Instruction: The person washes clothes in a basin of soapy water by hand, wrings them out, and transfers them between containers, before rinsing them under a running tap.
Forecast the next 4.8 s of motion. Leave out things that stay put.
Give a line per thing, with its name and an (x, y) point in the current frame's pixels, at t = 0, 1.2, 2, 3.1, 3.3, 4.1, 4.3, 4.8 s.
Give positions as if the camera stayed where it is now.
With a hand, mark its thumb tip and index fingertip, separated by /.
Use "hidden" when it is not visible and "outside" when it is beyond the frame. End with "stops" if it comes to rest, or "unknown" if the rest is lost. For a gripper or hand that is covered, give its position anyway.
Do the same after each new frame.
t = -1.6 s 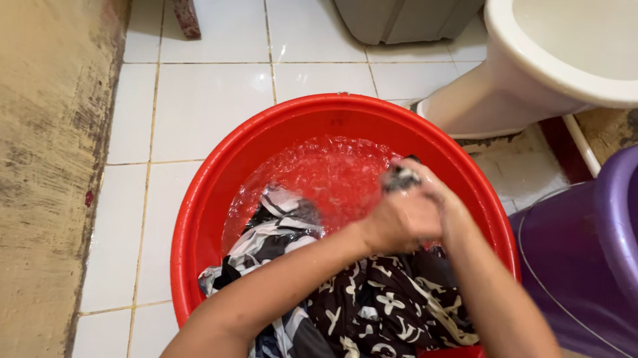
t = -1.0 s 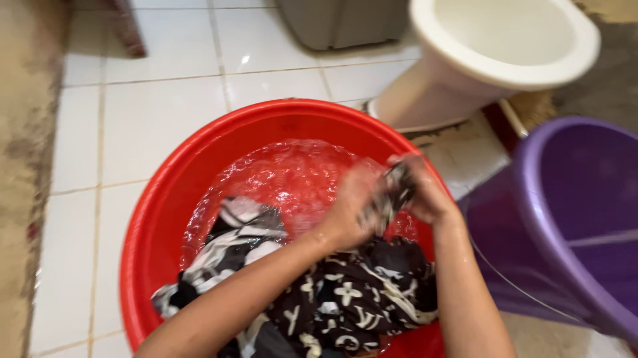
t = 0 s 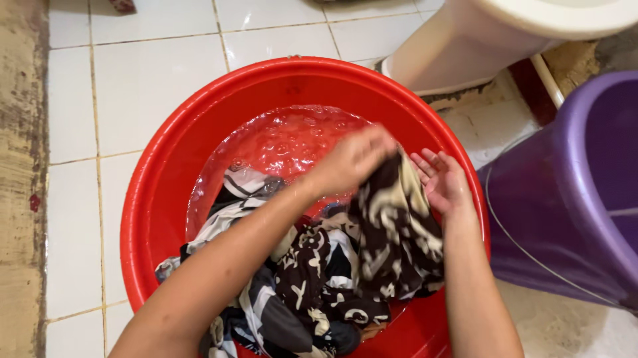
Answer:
brown and cream patterned garment: (395, 224) (281, 156) (301, 149) (325, 149) (322, 155) (302, 147) (331, 126) (361, 147)
left hand: (384, 149)/(388, 151) (253, 121)/(275, 126) (294, 177)/(273, 127) (325, 129)/(324, 134) (296, 138)/(266, 104) (306, 189)/(288, 122) (312, 152)/(307, 125) (343, 169)/(330, 117)
right hand: (441, 151)/(423, 152) (300, 147)/(298, 126) (339, 175)/(357, 136) (345, 143)/(341, 126) (378, 170)/(393, 110) (325, 137)/(312, 123) (397, 115)/(370, 99) (418, 129)/(396, 114)

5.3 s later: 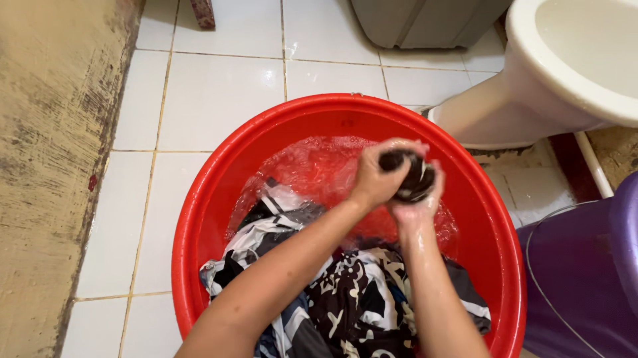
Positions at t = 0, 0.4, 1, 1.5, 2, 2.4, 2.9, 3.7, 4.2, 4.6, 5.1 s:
brown and cream patterned garment: (410, 176) (392, 226) (567, 187) hidden hidden hidden hidden hidden hidden hidden hidden
white, black and grey garment: (271, 221) (271, 221) (271, 221) (271, 221) (281, 198) (340, 147) (339, 184) (313, 165) (338, 182) (338, 191) (324, 166)
left hand: (412, 163)/(420, 154) (416, 277)/(415, 276) (555, 162)/(555, 139) (394, 183)/(380, 164) (293, 153)/(293, 150) (355, 107)/(354, 99) (345, 221)/(343, 186) (311, 164)/(333, 168) (330, 192)/(323, 166) (327, 194)/(332, 189) (325, 156)/(343, 158)
right hand: (440, 164)/(418, 153) (378, 218)/(371, 222) (499, 186)/(507, 165) (362, 214)/(358, 205) (299, 216)/(323, 199) (352, 186)/(353, 179) (353, 220)/(363, 184) (292, 199)/(316, 169) (365, 200)/(379, 169) (354, 210)/(364, 184) (305, 177)/(319, 172)

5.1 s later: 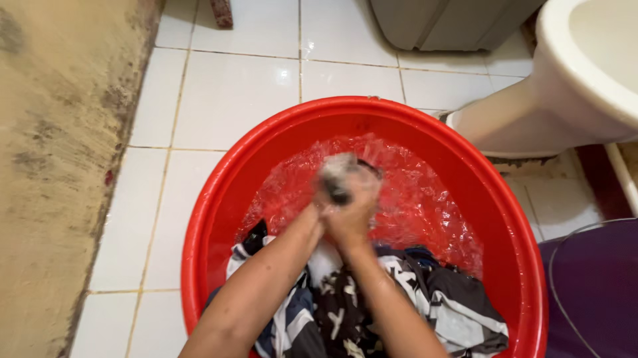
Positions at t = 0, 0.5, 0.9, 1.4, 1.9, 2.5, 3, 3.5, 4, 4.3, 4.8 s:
white, black and grey garment: (344, 177) (367, 191) (352, 196) (394, 178) (449, 198) (420, 171) (422, 238) (438, 246) outside hidden hidden
navy, white and grey garment: (249, 247) (249, 247) (249, 247) (249, 247) (249, 247) (249, 247) (249, 247) (249, 247) (249, 247) (249, 247) (272, 220)
left hand: (341, 161)/(360, 163) (331, 183)/(325, 163) (333, 228)/(330, 190) (364, 222)/(351, 153) (450, 216)/(443, 167) (390, 144)/(402, 137) (445, 272)/(453, 278) (436, 288)/(459, 280) outside (371, 211)/(357, 199) (293, 163)/(286, 178)
right hand: (321, 184)/(336, 179) (419, 214)/(449, 168) (377, 218)/(385, 189) (429, 178)/(414, 155) (472, 192)/(443, 172) (482, 154)/(458, 151) (419, 208)/(407, 201) (428, 202)/(418, 210) (492, 205)/(453, 185) (411, 210)/(391, 205) (308, 240)/(317, 217)

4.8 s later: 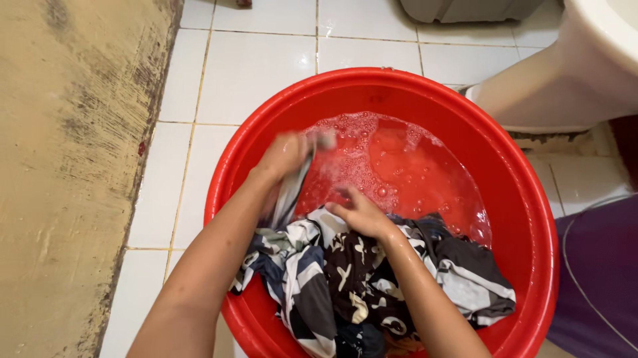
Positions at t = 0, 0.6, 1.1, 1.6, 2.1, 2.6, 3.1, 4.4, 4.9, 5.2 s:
navy, white and grey garment: (292, 184) (359, 146) (379, 158) (350, 157) (378, 161) (378, 175) (420, 134) (423, 188) (502, 177) outside
left hand: (313, 136)/(306, 151) (363, 67)/(355, 68) (377, 188)/(373, 151) (337, 147)/(355, 150) (377, 142)/(384, 160) (349, 191)/(362, 165) (391, 158)/(389, 131) (450, 236)/(451, 239) (476, 195)/(489, 165) outside
right hand: (326, 208)/(335, 188) (371, 177)/(366, 178) (385, 191)/(395, 168) (345, 178)/(343, 164) (400, 126)/(395, 135) (383, 193)/(400, 167) (495, 144)/(476, 129) (415, 176)/(408, 180) (521, 151)/(487, 146) (510, 169)/(458, 158)

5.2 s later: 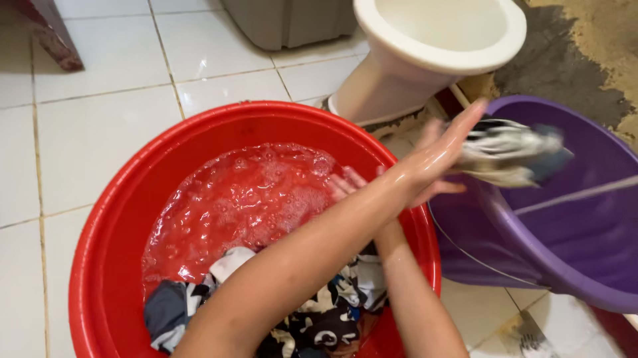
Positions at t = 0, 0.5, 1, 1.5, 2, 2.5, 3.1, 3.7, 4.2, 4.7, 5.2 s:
brown and cream patterned garment: (276, 304) (276, 304) (253, 216) (303, 202) (291, 198) (237, 203) (286, 182) (247, 194) (269, 194) (275, 195) (264, 173)
left hand: (472, 112)/(453, 108) (293, 187)/(290, 191) (244, 187)/(265, 197) (248, 178)/(243, 172) (284, 220)/(276, 205) (234, 188)/(255, 187) (256, 177)/(238, 167) (240, 180)/(261, 180) (261, 170)/(275, 175) (254, 214)/(248, 188) (280, 215)/(275, 183)
right hand: (385, 167)/(345, 168) (321, 240)/(314, 233) (297, 184)/(286, 189) (321, 188)/(331, 176) (309, 197)/(327, 180) (249, 214)/(245, 195) (322, 156)/(335, 149) (256, 215)/(250, 199) (273, 163)/(284, 166) (307, 218)/(307, 180) (303, 161)/(289, 139)

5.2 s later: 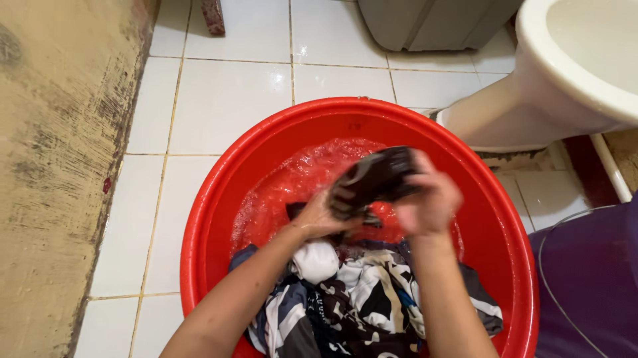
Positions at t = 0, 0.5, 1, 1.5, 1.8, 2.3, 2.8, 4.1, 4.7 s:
brown and cream patterned garment: (371, 182) (408, 200) (395, 182) (386, 246) (465, 215) outside hidden hidden hidden
charcoal and white garment: (478, 298) (478, 298) (478, 298) (478, 298) (478, 298) (478, 298) (478, 298) (374, 220) (373, 167)
left hand: (361, 223)/(360, 190) (389, 224)/(389, 169) (383, 165)/(381, 160) (422, 292)/(422, 289) (447, 200)/(418, 187) (579, 224)/(549, 209) (402, 276)/(396, 253) (356, 231)/(332, 186) (334, 183)/(333, 154)
right hand: (410, 179)/(400, 153) (456, 191)/(427, 175) (428, 161)/(413, 164) (372, 236)/(373, 239) (506, 184)/(462, 192) (460, 225)/(430, 211) (453, 214)/(438, 213) (433, 270)/(430, 256) (407, 183)/(415, 159)

